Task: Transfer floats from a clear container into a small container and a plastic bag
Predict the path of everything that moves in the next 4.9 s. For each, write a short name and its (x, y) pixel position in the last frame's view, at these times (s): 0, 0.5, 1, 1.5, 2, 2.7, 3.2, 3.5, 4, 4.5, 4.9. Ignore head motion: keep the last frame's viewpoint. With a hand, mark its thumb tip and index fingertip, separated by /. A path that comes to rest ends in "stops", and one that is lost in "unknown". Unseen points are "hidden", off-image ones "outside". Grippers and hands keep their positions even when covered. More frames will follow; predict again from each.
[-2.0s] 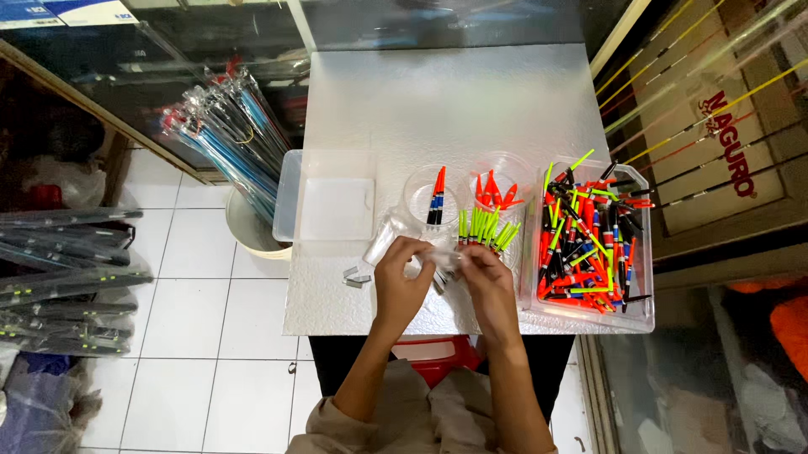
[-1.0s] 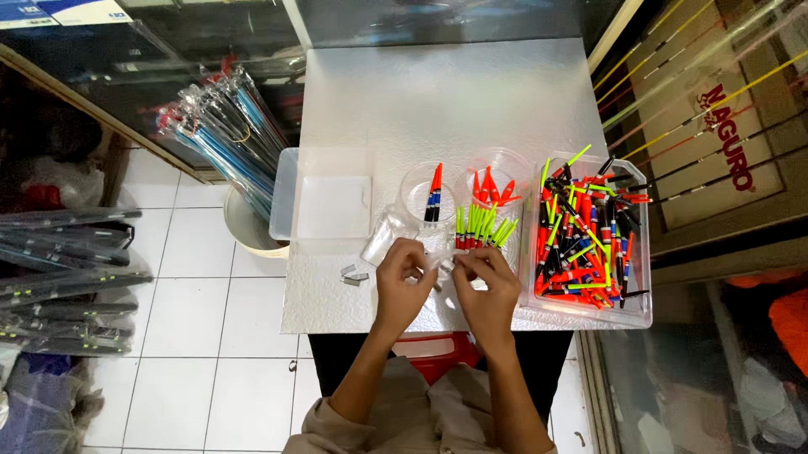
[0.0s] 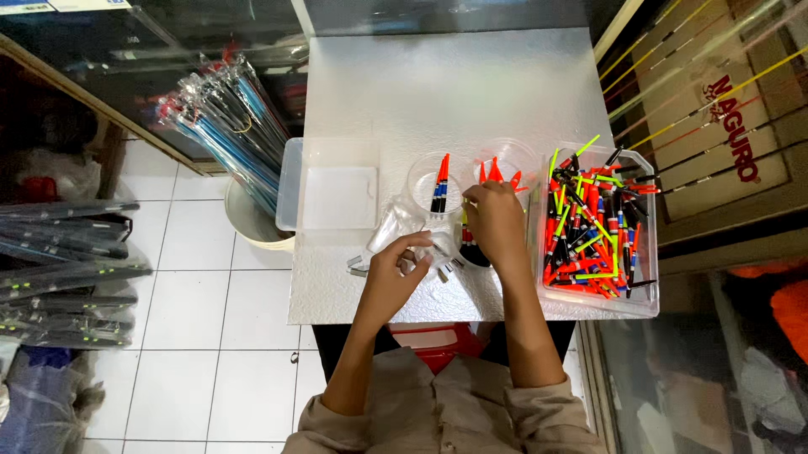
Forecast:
first bunch of green-tipped floats: hidden hidden (481, 230) (480, 228) (470, 231) (459, 244) (460, 244) (433, 257) (439, 272) (442, 249) (443, 252)
left hand: (430, 259)/(434, 244) (426, 272)/(433, 246) (430, 268)/(434, 248) (434, 267)/(439, 255) (434, 247)/(422, 229) (427, 240)/(421, 227) (425, 233)/(434, 223) (408, 225)/(410, 217) (407, 233)/(408, 225) (413, 238)/(407, 229) (412, 246)/(412, 242)
right hand: (466, 207)/(465, 198) (461, 211)/(459, 199) (476, 227)/(473, 215) (502, 219)/(505, 215) (487, 223)/(493, 216) (477, 237)/(490, 226) (480, 243)/(489, 241) (447, 271)/(451, 266) (434, 265)/(435, 246) (446, 257)/(450, 240) (454, 257)/(453, 243)

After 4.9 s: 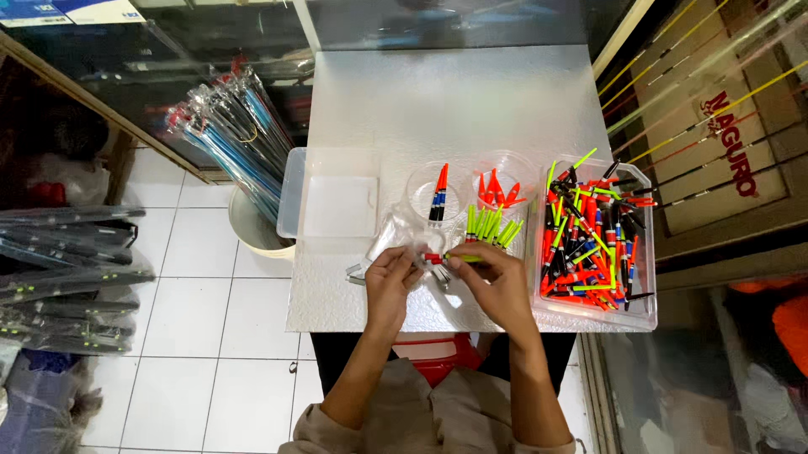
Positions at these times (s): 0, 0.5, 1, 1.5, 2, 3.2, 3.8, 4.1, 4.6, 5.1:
first bunch of green-tipped floats: (441, 259) (447, 257) (441, 260) (425, 252) (426, 251) (438, 240) (447, 268) stops
second bunch of green-tipped floats: hidden hidden hidden hidden (474, 233) (459, 245) (466, 257) (451, 258) (448, 258) (444, 257)
left hand: (411, 253)/(410, 249) (425, 249)/(423, 255) (424, 268)/(421, 263) (409, 268)/(404, 262) (410, 268)/(405, 260) (416, 264)/(413, 247) (419, 262)/(421, 254) (428, 266)/(428, 256) (429, 267)/(429, 256) (424, 266)/(421, 255)
right hand: (451, 264)/(450, 250) (450, 258)/(454, 236) (469, 243)/(482, 212) (469, 214)/(482, 203) (461, 227)/(465, 220) (488, 240)/(494, 237) (484, 256)/(492, 250) (469, 254)/(474, 246) (469, 254)/(474, 236) (477, 248)/(474, 235)

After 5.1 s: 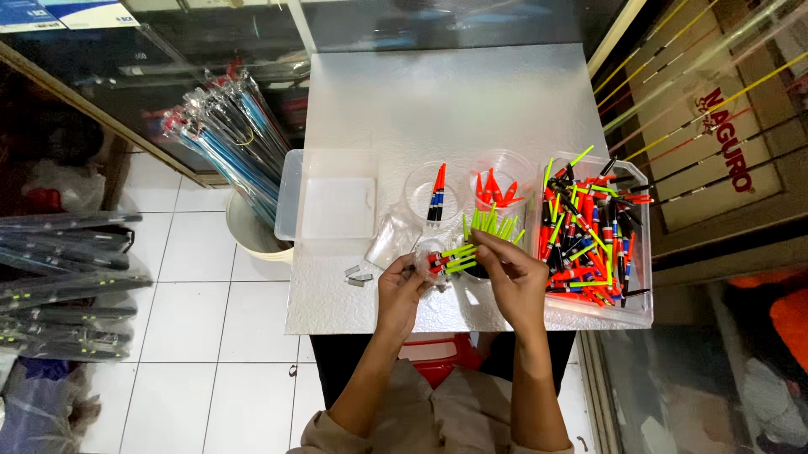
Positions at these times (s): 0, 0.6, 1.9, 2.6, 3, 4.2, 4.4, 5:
small clear plastic bag: (429, 262) (432, 264) (426, 269) (445, 263) (455, 258) (455, 256) stops
first bunch of green-tipped floats: (447, 267) (447, 271) (438, 268) (459, 261) (468, 255) (468, 251) (471, 251) (466, 247)
second bunch of green-tipped floats: (444, 257) (448, 258) (435, 261) (456, 253) (465, 248) (465, 244) (467, 244) (462, 240)
left hand: (425, 267)/(421, 255) (432, 267)/(427, 256) (420, 271)/(420, 259) (441, 266)/(440, 252) (451, 258)/(451, 246) (449, 258)/(447, 244) (452, 257)/(450, 244) (444, 254)/(444, 241)
right hand: (478, 248)/(475, 235) (464, 261)/(467, 237) (521, 240)/(520, 228) (518, 245)/(517, 223) (521, 266)/(519, 230) (517, 271)/(512, 261) (517, 263)/(513, 258) (498, 279)/(491, 263)

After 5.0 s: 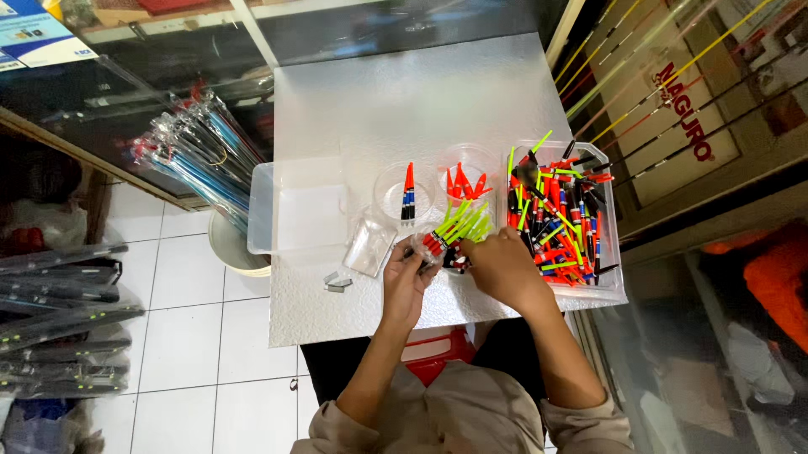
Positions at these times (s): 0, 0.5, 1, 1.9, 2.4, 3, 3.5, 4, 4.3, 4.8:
small clear plastic bag: (427, 248) (425, 249) (425, 248) (427, 252) (423, 254) (436, 258) (436, 263) (432, 264) (429, 264) (425, 267)
first bunch of green-tipped floats: (441, 242) (437, 244) (437, 244) (440, 243) (438, 258) (453, 262) (450, 265) (447, 266) stops
second bunch of green-tipped floats: (436, 236) (432, 238) (434, 237) (438, 236) (437, 250) (451, 255) (447, 258) (445, 258) stops
third bunch of green-tipped floats: hidden (458, 261) (463, 270) (466, 247) (479, 246) (460, 240) (445, 250) (442, 250) (438, 250) (435, 251)
left hand: (420, 251)/(419, 239) (416, 250)/(416, 239) (416, 251)/(416, 237) (424, 259)/(414, 236) (413, 251)/(410, 235) (435, 260)/(429, 239) (434, 256)/(432, 242) (432, 261)/(427, 247) (430, 264)/(423, 248) (409, 255)/(420, 242)
right hand: (476, 270)/(468, 255) (470, 265)/(458, 260) (467, 277)/(452, 269) (474, 249)/(473, 241) (494, 251)/(491, 242) (468, 238)/(468, 226) (448, 237)/(443, 208) (459, 241)/(451, 228) (454, 246)/(458, 220) (449, 240)/(449, 217)

